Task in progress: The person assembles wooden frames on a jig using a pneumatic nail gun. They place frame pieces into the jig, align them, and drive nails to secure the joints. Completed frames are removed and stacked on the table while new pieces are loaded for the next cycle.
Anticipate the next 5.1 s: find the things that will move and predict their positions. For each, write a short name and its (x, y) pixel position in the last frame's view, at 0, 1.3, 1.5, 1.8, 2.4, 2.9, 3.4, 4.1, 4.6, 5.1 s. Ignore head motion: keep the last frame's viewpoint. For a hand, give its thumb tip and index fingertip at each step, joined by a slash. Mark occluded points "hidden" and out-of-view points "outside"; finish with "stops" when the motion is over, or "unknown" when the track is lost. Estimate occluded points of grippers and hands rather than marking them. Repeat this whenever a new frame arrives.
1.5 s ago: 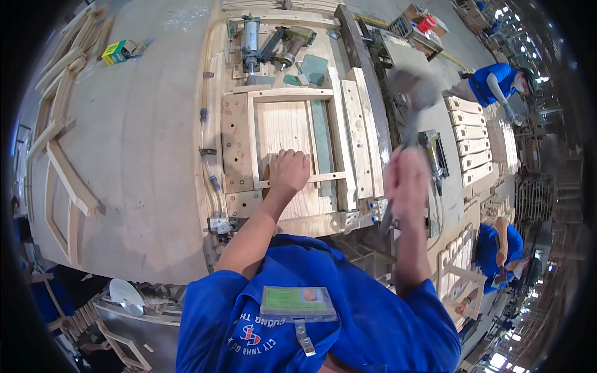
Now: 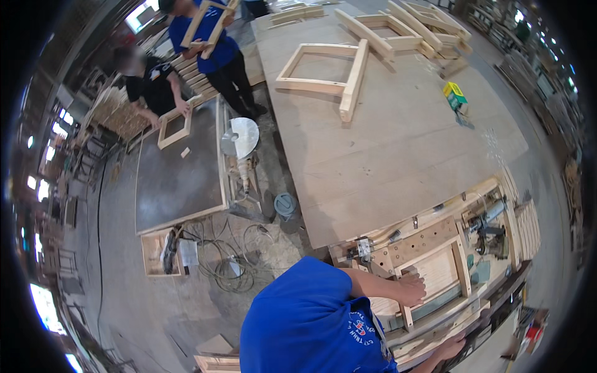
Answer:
pneumatic nail gun with air hose: hidden hidden hidden outside outside (409, 362) (404, 351) (450, 332) (473, 309) (470, 262)
left hand: (421, 303)/(416, 297) (422, 300)/(415, 296) (421, 300)/(414, 296) (421, 300)/(415, 295) (418, 309)/(416, 305) (389, 359)/(382, 354) (389, 351)/(378, 345) (429, 333)/(420, 331) (453, 315)/(444, 313) (459, 279)/(454, 280)
right hand: (467, 331)/(464, 335) (445, 370)/outside outside outside outside (408, 358)/(400, 358) (398, 346)/(398, 348) (446, 327)/(442, 330) (470, 302)/(468, 307) (464, 270)/(467, 271)

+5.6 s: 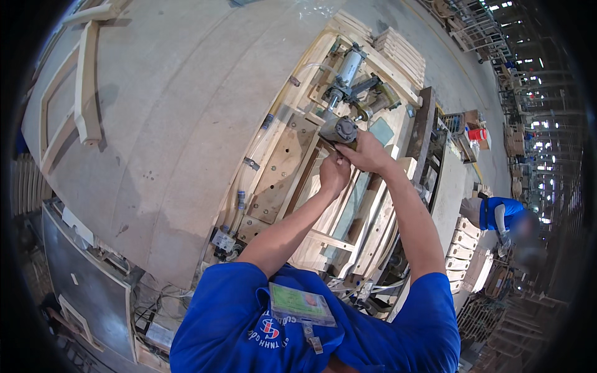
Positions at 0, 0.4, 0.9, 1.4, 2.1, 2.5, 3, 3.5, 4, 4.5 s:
pneumatic nail gun with air hose: (340, 133) (328, 195) (305, 215) (304, 218) (435, 255) (429, 255) (421, 273) stops
wooden frame: (334, 196) (334, 196) (334, 196) (334, 196) (334, 196) (334, 196) (333, 191) (340, 190) (379, 213) (390, 235)
left hand: (348, 154)/(346, 158) (332, 212)/(336, 216) (321, 229)/(327, 234) (320, 231)/(325, 238) (274, 245)/(273, 238) (293, 250)/(292, 238) (319, 248)/(323, 233) (326, 239)/(329, 232) (386, 249)/(388, 236) (403, 344)/(397, 302)
right hand: (341, 149)/(347, 142) (329, 215)/(325, 195) (310, 231)/(300, 217) (310, 236)/(300, 215) (430, 256)/(443, 248) (426, 259)/(440, 249) (361, 300)/(355, 296) (365, 303)/(362, 297) (420, 295)/(420, 285) (417, 265)/(428, 241)

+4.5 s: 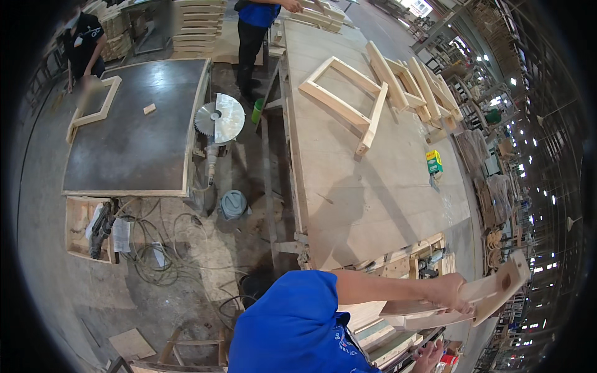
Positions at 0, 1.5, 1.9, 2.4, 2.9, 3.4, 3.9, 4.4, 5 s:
wooden frame: (452, 298) (380, 244) (382, 215) (367, 158) (363, 137) stops
left hand: (468, 313)/(460, 308) (363, 196)/(357, 186) (385, 261)/(379, 247) (365, 189)/(367, 186) (361, 177)/(361, 157) (364, 190)/(364, 173) (356, 240)/(373, 239) (324, 337)/(329, 332) (341, 337)/(344, 334)
right hand: (430, 347)/(437, 340) (374, 274)/(368, 277) (360, 257)/(359, 255) (387, 292)/(387, 283) (375, 321)/(374, 315) (338, 335)/(342, 329) outside outside unknown

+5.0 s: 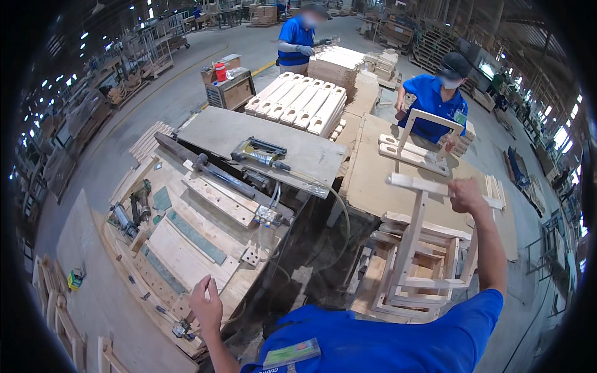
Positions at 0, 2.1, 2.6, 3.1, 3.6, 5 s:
metal hammer: (217, 174) (217, 174) (217, 174) (211, 178) (197, 186) (141, 151)
wooden frame: (434, 233) (175, 245) (172, 245) (179, 247) stops
left hand: (209, 283)/(207, 279) (179, 299)/(173, 294) (183, 257)/(182, 258) (190, 255)/(190, 257) (190, 254)/(191, 257) (194, 257)/(193, 259)
right hand: (453, 199)/(450, 191) (208, 272)/(205, 265) (255, 217)/(253, 202) (231, 197)/(228, 181) (198, 190)/(202, 195) (153, 163)/(160, 177)

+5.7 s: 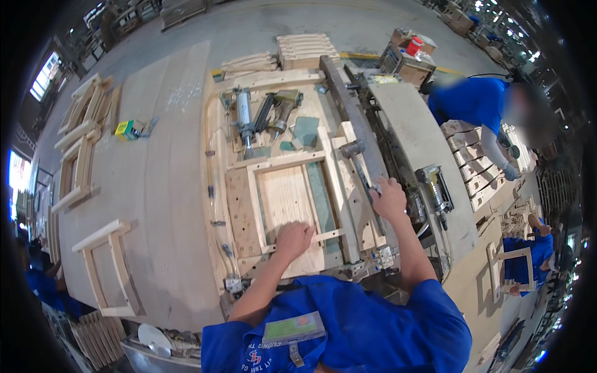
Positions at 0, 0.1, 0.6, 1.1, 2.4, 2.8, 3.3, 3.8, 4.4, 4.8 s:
pneumatic nail gun with air hose: (435, 189) (435, 189) (429, 186) (384, 237) (356, 169) (346, 156) (290, 158) (273, 157) (295, 194) (289, 232)
left hand: (314, 228)/(306, 234) (323, 232)/(315, 238) (334, 232)/(330, 230) (369, 257)/(367, 259) (353, 191)/(349, 202) (345, 175)/(343, 187) (307, 169)/(308, 173) (293, 164)/(296, 166) (309, 201)/(317, 202) (308, 235)/(315, 233)
right hand: (378, 189)/(385, 180) (404, 187)/(413, 176) (430, 197)/(440, 184) (376, 244)/(379, 243) (346, 171)/(349, 176) (335, 155)/(343, 161) (291, 168)/(297, 163) (270, 169)/(275, 160) (294, 209)/(286, 196) (290, 245)/(278, 234)

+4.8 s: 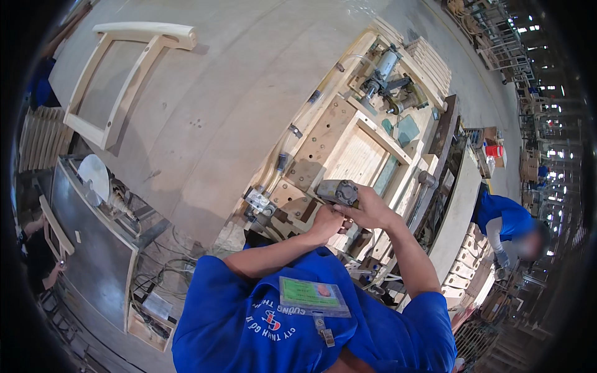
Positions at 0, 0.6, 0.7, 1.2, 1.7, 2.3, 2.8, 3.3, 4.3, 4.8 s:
pneumatic nail gun with air hose: (338, 193) (331, 193) (331, 192) (423, 241) (435, 267) (434, 272) stops
wooden frame: (362, 170) (362, 170) (362, 170) (362, 170) (362, 170) (356, 171) (359, 172) (373, 172) (200, 123) (165, 110)
left hand: (344, 207)/(351, 211) (347, 206)/(351, 209) (345, 208)/(351, 211) (293, 194)/(291, 191) (325, 222)/(323, 211) (335, 215)/(336, 203) (338, 216)/(338, 205) (363, 218)/(366, 203) (148, 133)/(163, 120) (161, 128)/(145, 116)
right hand: (338, 208)/(334, 189) (336, 207)/(331, 188) (335, 207)/(329, 187) (415, 248)/(420, 238) (432, 265)/(447, 259) (370, 281)/(366, 276) (384, 251)/(387, 243) (401, 222)/(393, 218) (341, 249)/(355, 215) (341, 247)/(350, 221)

